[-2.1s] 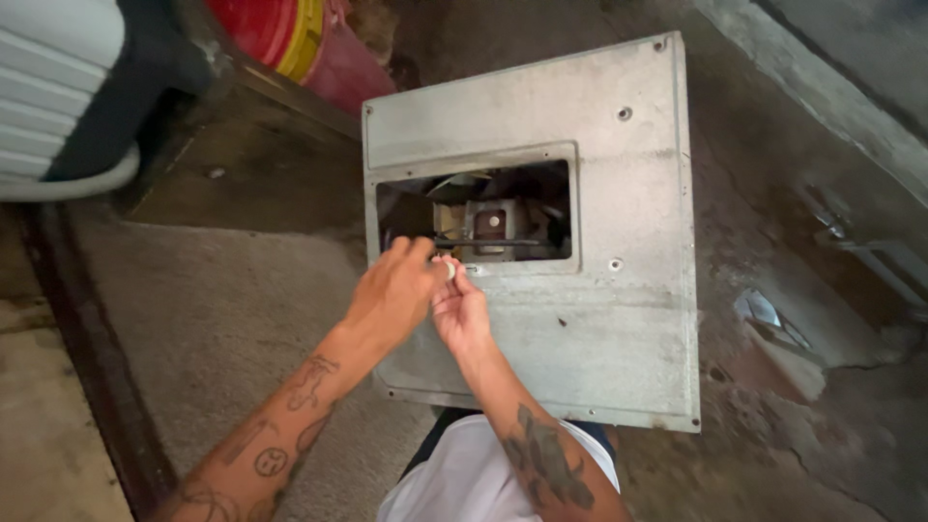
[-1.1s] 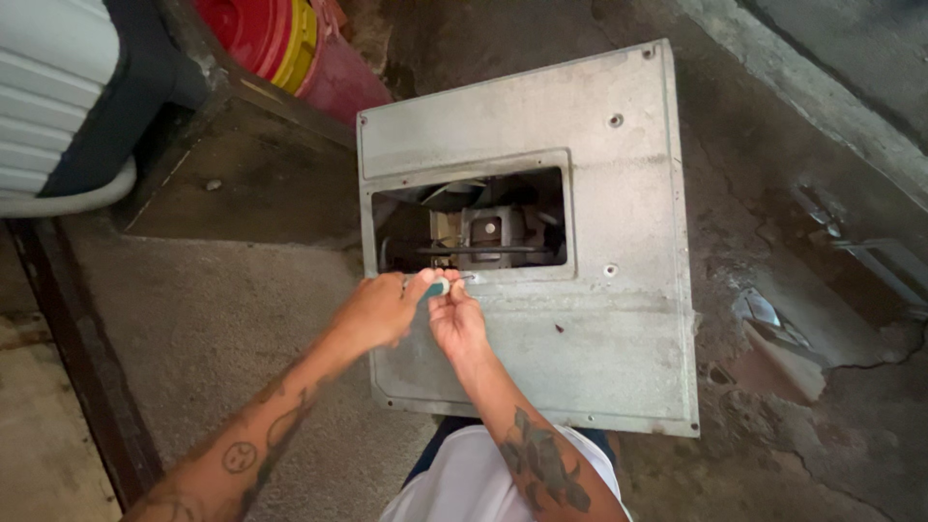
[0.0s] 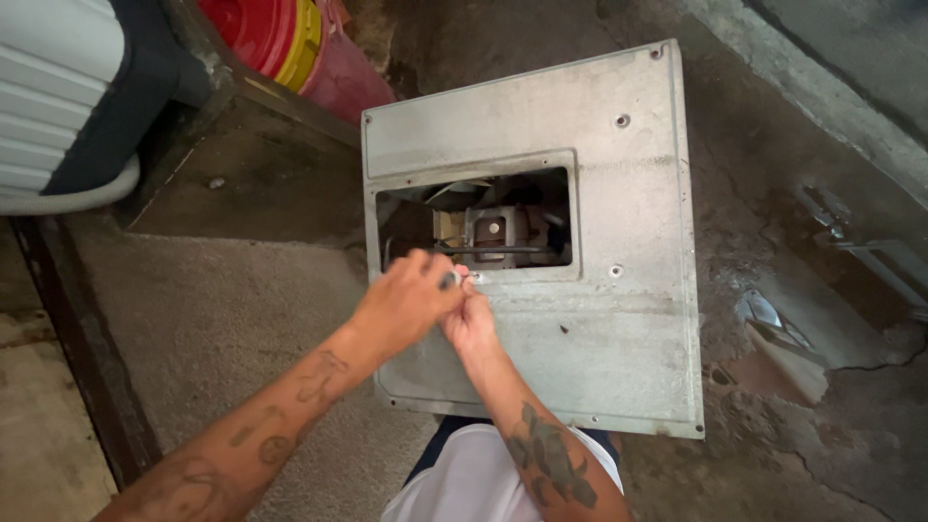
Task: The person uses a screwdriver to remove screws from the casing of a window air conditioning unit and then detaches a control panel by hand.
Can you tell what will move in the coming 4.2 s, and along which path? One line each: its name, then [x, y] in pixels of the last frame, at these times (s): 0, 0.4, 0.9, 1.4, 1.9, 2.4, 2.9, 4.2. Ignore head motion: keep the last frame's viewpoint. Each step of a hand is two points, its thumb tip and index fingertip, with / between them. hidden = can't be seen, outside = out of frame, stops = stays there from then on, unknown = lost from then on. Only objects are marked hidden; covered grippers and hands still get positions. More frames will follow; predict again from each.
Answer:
green-handled screwdriver: [452, 280] [451, 281] [449, 281] [438, 289] [448, 288] [438, 342] [436, 478] outside
dark screw: [474, 276] [476, 272] [470, 274] [465, 281] [466, 280] [456, 315] stops
dark screw: [563, 329] [563, 329] [563, 329] [563, 329] [563, 329] [563, 329] hidden outside
left hand: [441, 304]/[458, 287] [447, 274]/[437, 303] [436, 296]/[435, 275] [392, 258]/[420, 280] [428, 264]/[435, 280] [424, 381]/[408, 349] [444, 516]/[441, 484] outside
right hand: [471, 276]/[459, 269] [469, 276]/[458, 269] [465, 279]/[456, 270] [461, 283]/[446, 285] [466, 284]/[452, 285] [474, 311]/[461, 314] [559, 335]/[570, 325] outside

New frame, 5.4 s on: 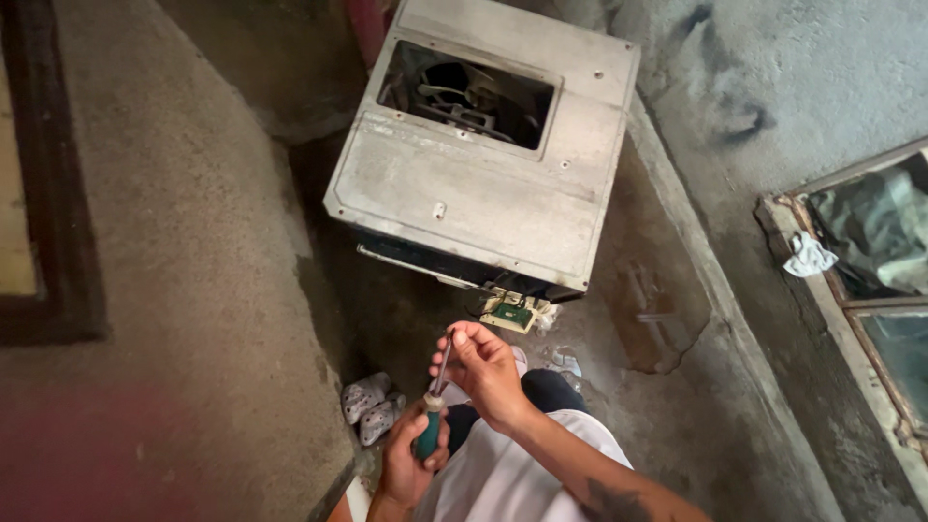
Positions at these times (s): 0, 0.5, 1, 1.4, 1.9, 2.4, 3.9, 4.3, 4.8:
green-handled screwdriver: [434, 402] [508, 300] [534, 179] [492, 110] [483, 97] hidden [494, 84] [490, 78] [500, 83]
dark screw: [451, 335] [538, 239] [536, 138] [487, 119] [473, 123] hidden [493, 108] stops
left hand: [419, 417]/[441, 411] [498, 319]/[498, 313] [534, 196]/[524, 199] [511, 87]/[501, 86] [510, 56]/[500, 68] [528, 32]/[524, 33] [522, 50]/[498, 54] [534, 65]/[518, 36] [533, 57]/[539, 55]
right hand: [461, 334]/[450, 334] [554, 237]/[540, 235] [554, 123]/[543, 124] [499, 106]/[493, 108] [488, 108]/[481, 113] [483, 89]/[462, 86] [483, 102]/[477, 90] stops

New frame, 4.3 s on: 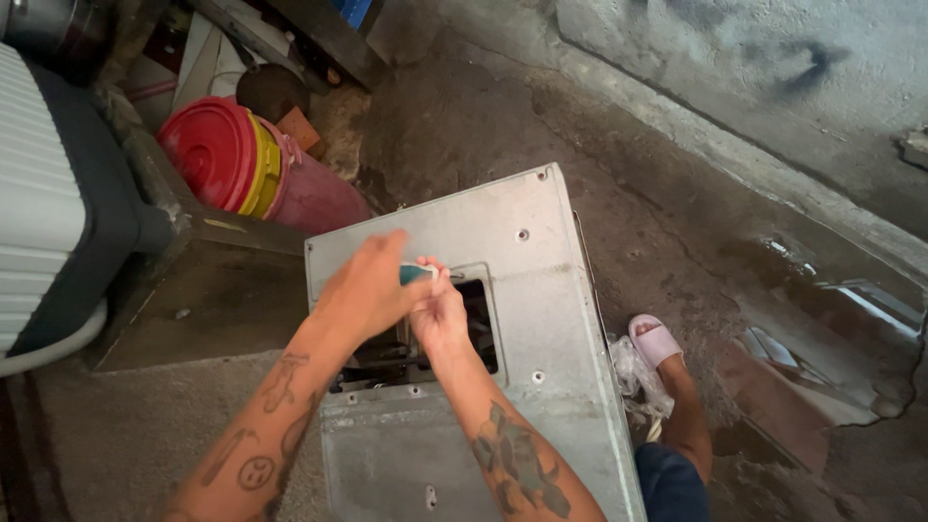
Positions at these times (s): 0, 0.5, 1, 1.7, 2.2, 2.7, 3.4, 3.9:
left hand: [433, 280]/[402, 248] [418, 286]/[430, 270] [421, 289]/[428, 279] [427, 299]/[433, 289] [402, 285]/[417, 271] [416, 264]/[394, 279] [393, 247]/[405, 244] [377, 245]/[397, 267]

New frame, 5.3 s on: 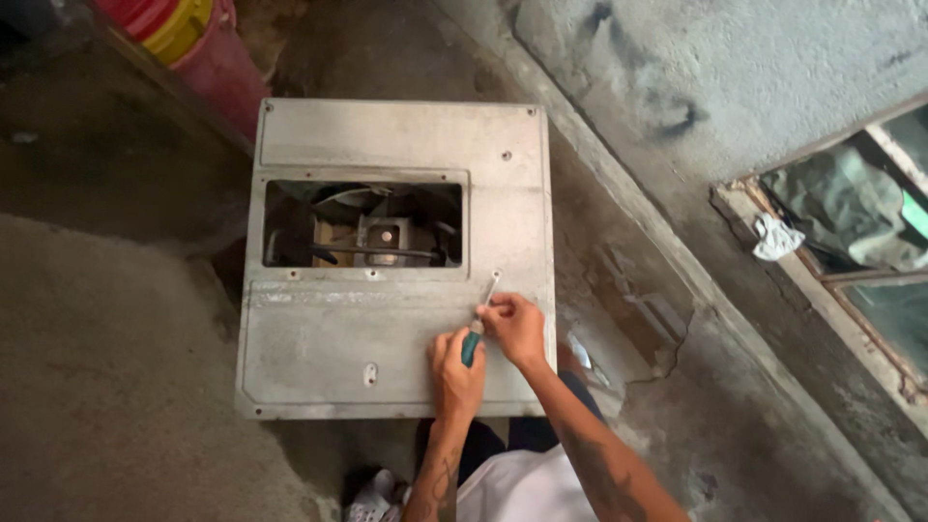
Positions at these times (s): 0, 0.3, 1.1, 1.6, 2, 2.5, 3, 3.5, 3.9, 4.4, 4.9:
green-handled screwdriver: [476, 328] [468, 317] hidden hidden hidden hidden hidden hidden hidden hidden [515, 345]
black screw: hidden hidden hidden hidden hidden outside outside outside outside [755, 387] [556, 356]
left hand: [480, 345]/[468, 329] [473, 338]/[458, 321] [529, 327]/[505, 302] outside outside outside outside outside outside [768, 410]/[766, 403] [549, 365]/[547, 357]
right hand: [482, 309]/[493, 303] [473, 296]/[484, 295] [687, 379]/[686, 362] outside outside outside outside outside [927, 311]/[912, 304] [742, 377]/[724, 374] [560, 359]/[548, 345]

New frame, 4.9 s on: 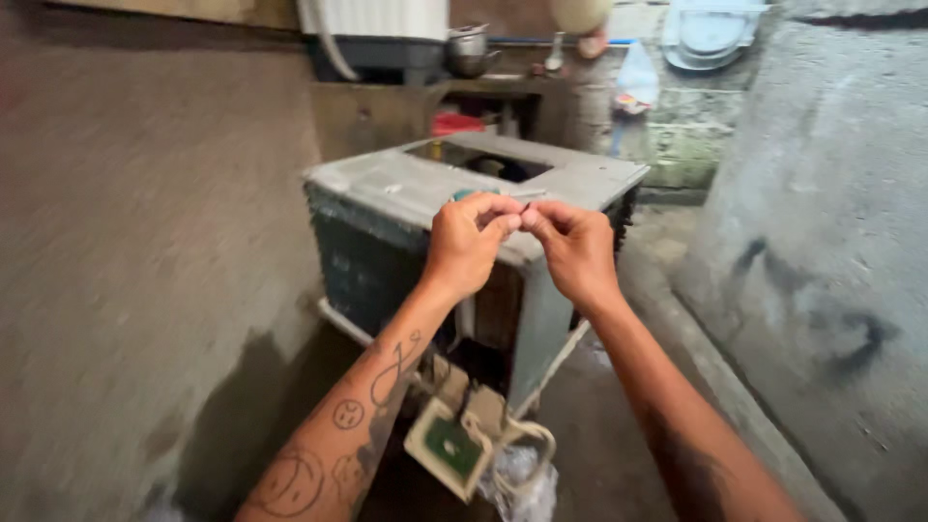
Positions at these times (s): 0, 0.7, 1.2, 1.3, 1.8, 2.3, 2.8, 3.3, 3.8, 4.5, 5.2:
black screw: [525, 209] [522, 232] [522, 239] [522, 239] [522, 239] [522, 239] [522, 239] [526, 241] [525, 228] [516, 223] hidden
black screw: hidden [515, 237] [513, 242] [513, 242] [513, 242] [513, 242] [513, 242] [513, 242] [513, 242] [525, 246] [496, 244]
left hand: [515, 218]/[518, 210] [503, 224]/[504, 218] [501, 235]/[502, 225] [498, 237]/[501, 225] [504, 226]/[508, 221] [502, 206]/[504, 200] [522, 235]/[528, 233] [524, 237]/[529, 240] [525, 224]/[527, 225] [516, 222]/[512, 227] [517, 199]/[509, 202]
right hand: [527, 212]/[524, 212] [533, 238]/[522, 220] [536, 240]/[533, 223] [534, 242]/[531, 226] [564, 213]/[557, 207] [547, 231]/[544, 223] [550, 237]/[544, 233] [547, 238]/[543, 233] [542, 232]/[538, 228] [539, 244]/[531, 240] [524, 208]/[529, 213]

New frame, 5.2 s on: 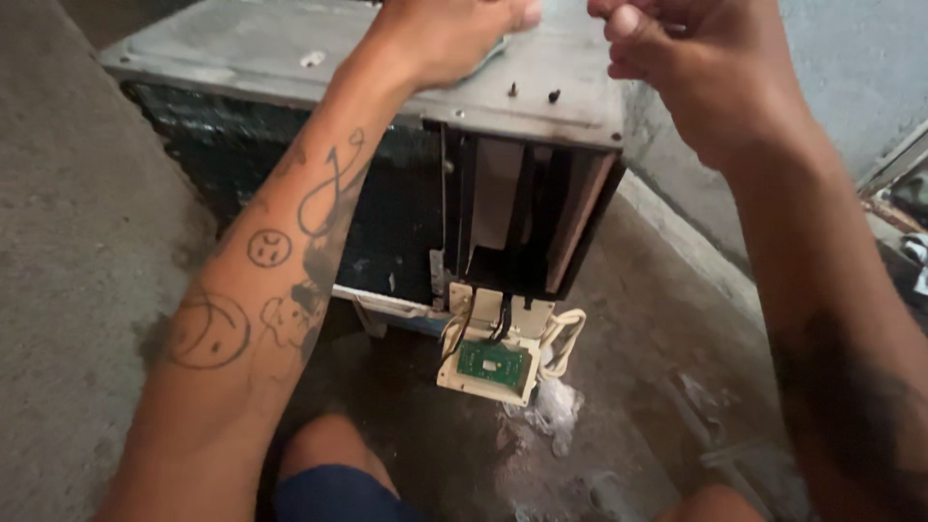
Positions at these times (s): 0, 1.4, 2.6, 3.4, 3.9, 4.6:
green-handled screwdriver: hidden hidden [402, 418] [412, 364] [401, 370] [402, 353]
cream control panel with green circuit board: [490, 365] [490, 365] [510, 406] [528, 376] [533, 359] [531, 354]
left hand: [539, 14]/[513, 24] [509, 362]/[497, 313] [427, 406]/[426, 394] [436, 367]/[434, 352] [431, 368]/[429, 359] [439, 357]/[433, 344]
right hand: [609, 16]/[613, 24] [526, 332]/[517, 328] [557, 451]/[550, 432] [584, 374]/[575, 369] [595, 358]/[584, 353] [590, 351]/[580, 344]

